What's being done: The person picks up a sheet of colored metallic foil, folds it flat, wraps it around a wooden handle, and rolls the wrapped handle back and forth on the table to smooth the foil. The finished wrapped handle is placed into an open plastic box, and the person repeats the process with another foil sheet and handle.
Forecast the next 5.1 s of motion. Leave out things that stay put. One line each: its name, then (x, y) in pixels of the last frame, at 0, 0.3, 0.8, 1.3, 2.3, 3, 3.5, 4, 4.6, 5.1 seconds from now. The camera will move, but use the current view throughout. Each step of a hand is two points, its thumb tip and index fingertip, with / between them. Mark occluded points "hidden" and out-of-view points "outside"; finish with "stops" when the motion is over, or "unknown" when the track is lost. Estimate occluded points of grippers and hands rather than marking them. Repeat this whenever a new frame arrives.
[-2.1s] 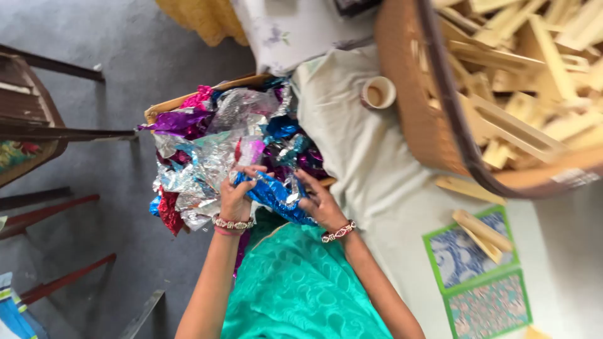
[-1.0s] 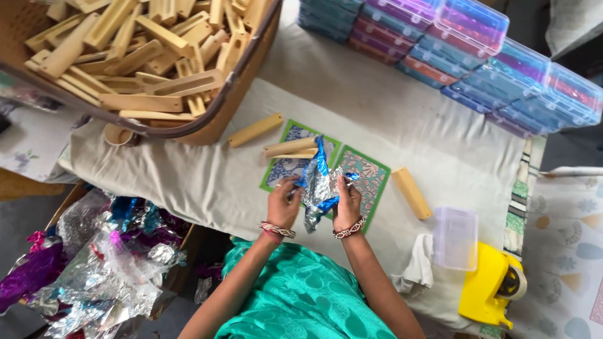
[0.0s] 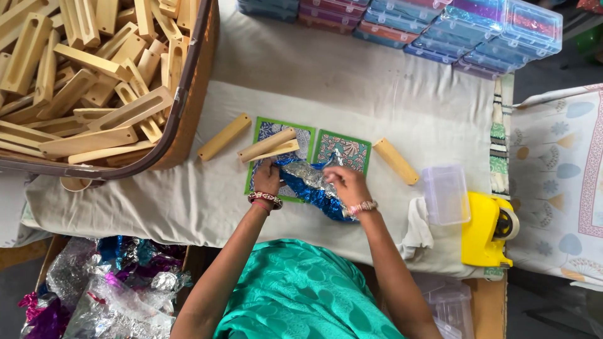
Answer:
blue and silver foil sheet: (311, 186) (316, 179) (311, 175) (317, 179) (313, 182) (322, 190) stops
two-piece wooden handle: (269, 147) (269, 147) (269, 147) (269, 147) (269, 147) (269, 147) (269, 147) (269, 147) (265, 148) (325, 104)
left hand: (276, 164)/(279, 160) (300, 172)/(291, 153) (286, 198)/(278, 197) (291, 200)/(286, 198) (255, 213)/(253, 214) (310, 182)/(308, 159) (316, 189)/(301, 160) (315, 193)/(302, 163) (317, 192)/(301, 170) (314, 194)/(300, 163)
right hand: (332, 172)/(326, 166) (325, 178)/(319, 160) (344, 168)/(340, 151) (315, 209)/(322, 163) (297, 176)/(308, 151) (326, 203)/(327, 174) (311, 167)/(314, 148) (315, 147)/(321, 131) (280, 154)/(271, 143) (335, 113)/(335, 97)

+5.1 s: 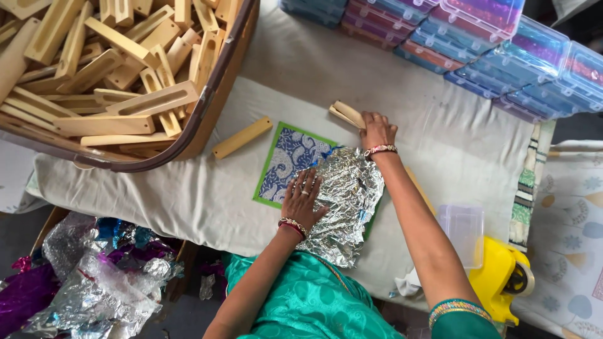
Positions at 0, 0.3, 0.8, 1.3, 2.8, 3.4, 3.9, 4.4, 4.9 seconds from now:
blue and silver foil sheet: (341, 205) (329, 195) (322, 192) (325, 188) stops
small torn foil scrap: hidden hidden hidden hidden hidden hidden (370, 196) outside (414, 328)
left hand: (328, 208)/(319, 175) (324, 201)/(303, 156) (323, 162)/(316, 140) (315, 150)/(314, 127) (347, 181)/(344, 152) stops
right hand: (363, 129)/(365, 113) (329, 173)/(334, 161) (318, 170)/(320, 149) (341, 184)/(350, 163) (365, 172)/(374, 179) (372, 187)/(378, 194) (368, 203)/(374, 206) outside (377, 252)/(382, 255)

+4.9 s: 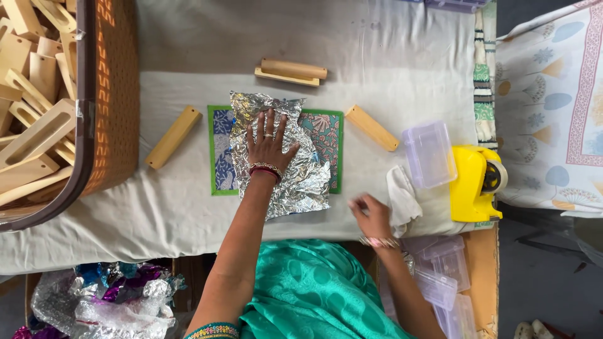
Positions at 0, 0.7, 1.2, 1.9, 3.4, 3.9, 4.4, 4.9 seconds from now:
left hand: (298, 144)/(285, 115) (296, 141)/(280, 112) (278, 131)/(270, 107) (288, 121)/(287, 100) (280, 162)/(268, 137) (284, 165)/(270, 140) (284, 163)/(270, 136) (283, 163)/(270, 134)
right hand: (349, 203)/(356, 204) (324, 210)/(332, 205) (287, 166)/(288, 144) (284, 169)/(287, 144) (272, 151)/(266, 134) (240, 126)/(233, 107) (308, 77)/(300, 61) (301, 86)/(294, 67)

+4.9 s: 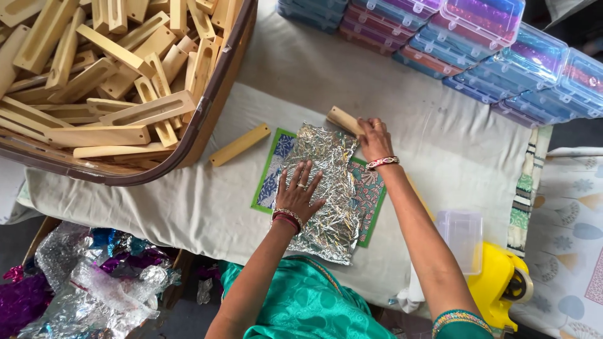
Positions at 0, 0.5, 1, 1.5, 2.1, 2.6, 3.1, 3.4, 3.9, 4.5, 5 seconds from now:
two-piece wooden handle: (352, 124) (352, 124) (364, 120) (316, 150) (316, 146) (317, 146) (316, 148) (317, 149) (317, 149) (318, 157) (314, 157)
left hand: (325, 199)/(321, 170) (325, 199)/(321, 171) (325, 199)/(320, 171) (325, 200)/(320, 171) (324, 200)/(321, 170) (325, 199)/(321, 171) (325, 200)/(320, 171) (325, 200)/(320, 171) (326, 200)/(322, 171) (305, 166)/(310, 144) (308, 179)/(312, 156)
right hand: (359, 136)/(359, 119) (360, 137)/(359, 119) (368, 138)/(376, 120) (328, 161)/(323, 145) (327, 157)/(326, 140) (326, 159)/(324, 141) (327, 161)/(323, 142) (335, 139)/(340, 123) (338, 149)/(338, 146) (332, 160)/(333, 155) (328, 164)/(332, 163)

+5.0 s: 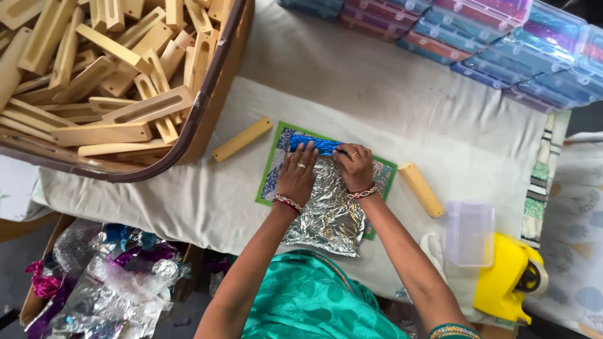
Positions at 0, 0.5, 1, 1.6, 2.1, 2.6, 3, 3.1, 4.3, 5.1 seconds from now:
blue and silver foil sheet: (325, 195) (327, 196) (321, 199) (322, 197) (320, 199) (322, 201) (319, 203) (319, 203) (319, 208) (322, 207)
two-piece wooden handle: (318, 149) (320, 148) (318, 154) (332, 156) (327, 157) (326, 164) (325, 167) (325, 166) (322, 179) (322, 183)
left hand: (312, 171)/(316, 148) (316, 174)/(317, 151) (300, 179)/(300, 168) (312, 161)/(312, 146) (307, 158)/(311, 145) (310, 170)/(314, 151) (307, 171)/(311, 153) (306, 171)/(307, 151) (307, 182)/(309, 166) (307, 187)/(306, 172)
right hand: (333, 155)/(337, 155) (339, 155)/(342, 143) (337, 166)/(340, 155) (361, 170)/(374, 150) (340, 168)/(341, 154) (341, 175)/(341, 164) (337, 173)/(339, 160) (336, 175)/(338, 161) (332, 186)/(336, 173) (335, 187)/(338, 173)

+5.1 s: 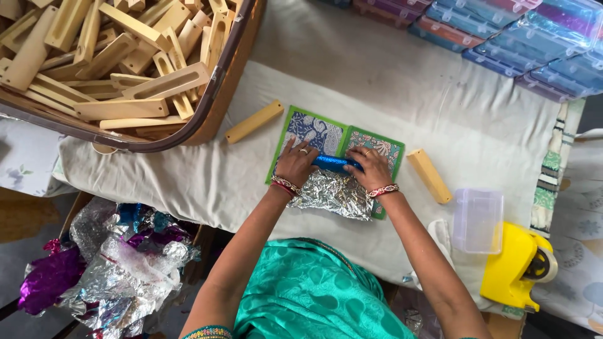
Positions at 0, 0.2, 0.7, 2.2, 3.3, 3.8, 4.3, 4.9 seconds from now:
blue and silver foil sheet: (332, 188) (330, 183) (330, 176) (324, 173) (344, 176) (321, 175) (320, 165) (322, 160)
two-piece wooden handle: (333, 164) (328, 160) (332, 161) (324, 164) (343, 171) (322, 170) (321, 163) (323, 158)
left hand: (317, 168)/(316, 153) (304, 166)/(307, 147) (316, 162)/(317, 147) (296, 154)/(289, 159) (311, 174)/(314, 163) (298, 174)/(296, 158) (290, 149)/(292, 144) (285, 146)/(283, 147)
right hand: (345, 168)/(349, 154) (343, 172)/(348, 158) (345, 171)/(350, 160) (344, 174)/(348, 162) (390, 160)/(392, 153) (343, 184)/(346, 171) (345, 179)/(345, 162) (348, 173)/(350, 158)

